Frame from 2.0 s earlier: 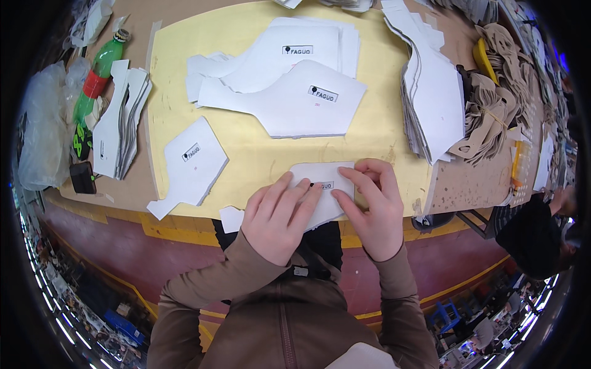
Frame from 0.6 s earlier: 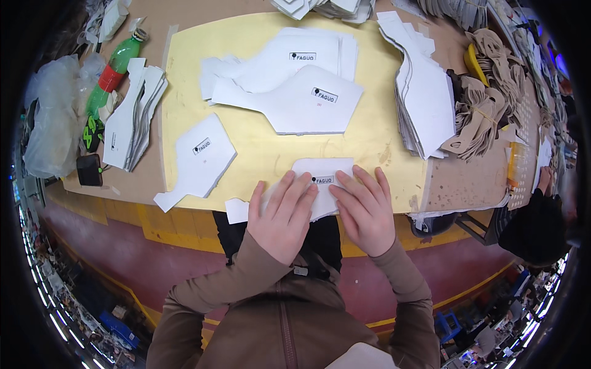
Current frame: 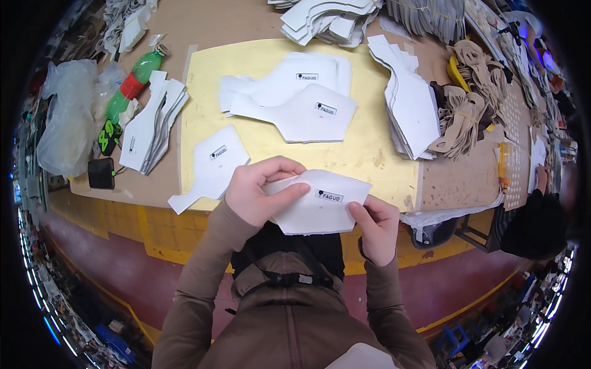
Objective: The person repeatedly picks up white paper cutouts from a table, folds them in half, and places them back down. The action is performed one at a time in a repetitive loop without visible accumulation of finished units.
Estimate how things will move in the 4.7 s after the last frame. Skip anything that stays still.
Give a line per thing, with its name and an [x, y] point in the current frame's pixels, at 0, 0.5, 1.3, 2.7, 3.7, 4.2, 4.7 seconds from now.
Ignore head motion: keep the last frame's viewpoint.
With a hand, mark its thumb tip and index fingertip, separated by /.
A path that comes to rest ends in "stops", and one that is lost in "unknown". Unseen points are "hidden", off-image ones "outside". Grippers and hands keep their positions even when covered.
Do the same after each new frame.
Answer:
white FAGUO cutout: [312, 203] [309, 202] [312, 203] [311, 163] stops
left hand: [303, 191]/[299, 177] [296, 187]/[293, 170] [310, 204]/[313, 157] [280, 181]/[283, 144] [333, 209]/[334, 195] [330, 208]/[333, 200] [329, 203]/[333, 198]
right hand: [346, 206]/[343, 194] [348, 204]/[340, 193] [331, 203]/[325, 193] [330, 211]/[341, 175] [354, 207]/[357, 185] [346, 215]/[349, 190] [346, 215]/[348, 192]

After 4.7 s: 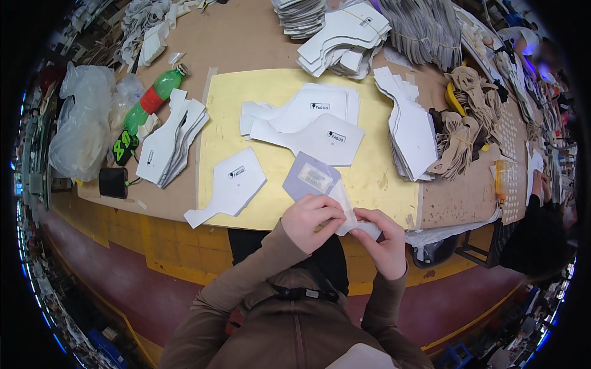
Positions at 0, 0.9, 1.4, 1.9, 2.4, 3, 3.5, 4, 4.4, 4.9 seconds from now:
white FAGUO cutout: [323, 187] [324, 194] [359, 237] [343, 238] [352, 239] [309, 197] [310, 197] [310, 196] [325, 214] [332, 221]
left hand: [337, 222]/[341, 217] [309, 196]/[296, 163] [351, 275]/[367, 275] [363, 291]/[375, 287] [328, 287]/[322, 289] [322, 233]/[328, 225] [328, 234]/[335, 226] [334, 226]/[334, 220] [322, 208]/[324, 202] [336, 209]/[340, 196]
right hand: [352, 233]/[354, 212] [355, 231]/[357, 212] [354, 221]/[352, 201] [333, 225]/[321, 206] [344, 222]/[353, 196] [357, 229]/[358, 215] [345, 238]/[349, 223] [345, 237]/[351, 233] [347, 232]/[353, 233] [356, 228]/[362, 227]

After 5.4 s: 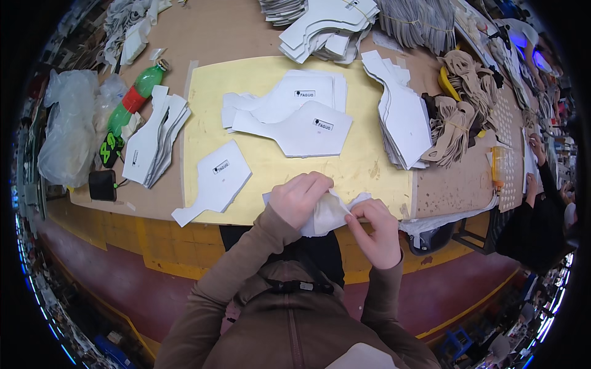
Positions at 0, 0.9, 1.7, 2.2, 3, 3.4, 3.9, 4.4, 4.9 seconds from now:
white FAGUO cutout: [323, 210] [307, 206] [313, 203] [317, 208] [323, 214] [312, 209] [307, 209] [315, 191] [310, 194]
left hand: [317, 199]/[324, 187] [295, 207]/[296, 205] [278, 196]/[284, 179] [291, 213]/[304, 182] [314, 217]/[310, 179] [291, 216]/[290, 193] [287, 223]/[287, 202] [296, 202]/[296, 177] [291, 206]/[289, 180]
right hand: [349, 217]/[355, 218] [325, 223]/[326, 212] [347, 208]/[352, 201] [333, 192]/[318, 186] [333, 197]/[333, 194] [327, 209]/[323, 196] [316, 218]/[315, 190] [318, 198]/[326, 164] [305, 209]/[310, 172]

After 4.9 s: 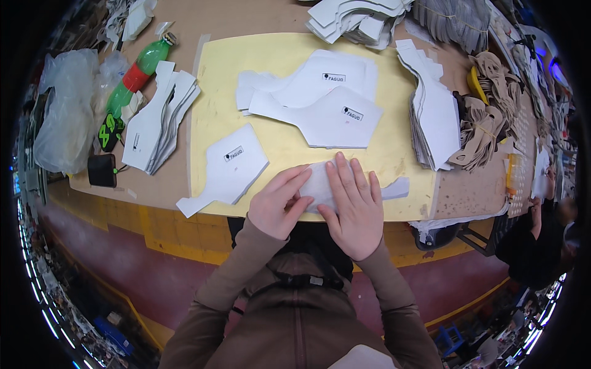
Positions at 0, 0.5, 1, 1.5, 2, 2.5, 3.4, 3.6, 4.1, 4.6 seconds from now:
left hand: [308, 199]/[308, 171] [309, 201]/[307, 172] [299, 200]/[298, 173] [300, 215]/[313, 201] [302, 203]/[307, 194] [319, 209]/[314, 183] [301, 216]/[313, 203] [299, 215]/[310, 203] [293, 192]/[304, 173] [304, 204]/[292, 161]
right hand: [323, 202]/[331, 163] [327, 197]/[324, 165] [326, 198]/[325, 165] [356, 197]/[356, 182] [333, 219]/[338, 199] [341, 206]/[343, 200] [325, 217]/[324, 180] [317, 229]/[321, 179] [323, 242]/[310, 204] [302, 222]/[298, 180]

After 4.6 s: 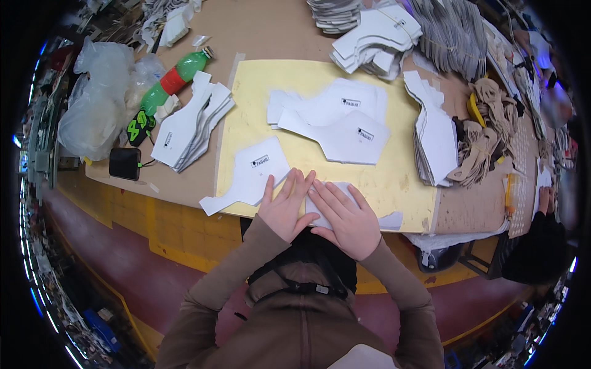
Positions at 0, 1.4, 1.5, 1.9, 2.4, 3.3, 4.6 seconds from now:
white FAGUO cutout: [340, 205] [356, 227] [359, 235] [388, 193] [175, 118] stops
white FAGUO cutout: [256, 173] [256, 173] [256, 173] [256, 173] [256, 173] [306, 202] [331, 215]
left hand: [317, 213]/[310, 174] [329, 241]/[318, 184] [341, 245]/[344, 197] [321, 216]/[326, 189] [174, 131]/[166, 117] [297, 195]/[297, 168] [322, 214]/[319, 174]
right hand: [314, 230]/[313, 190] [360, 238]/[351, 210] [356, 242]/[352, 216] [398, 206]/[393, 182] [364, 200]/[361, 175] [343, 217]/[345, 183] [351, 214]/[347, 206]

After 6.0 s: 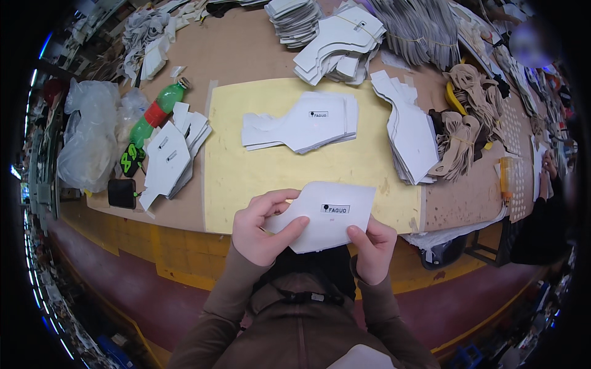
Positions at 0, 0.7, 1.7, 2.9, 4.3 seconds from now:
white FAGUO cutout: [326, 218] [322, 226] [312, 201] stops
left hand: [301, 220]/[293, 195] [296, 232]/[287, 200] [299, 220]/[298, 192] [323, 235]/[330, 207] [327, 232]/[333, 209]
right hand: [346, 230]/[340, 221] [341, 239]/[336, 231] [353, 214]/[364, 190] [338, 200]/[344, 198] [361, 185]/[365, 177]

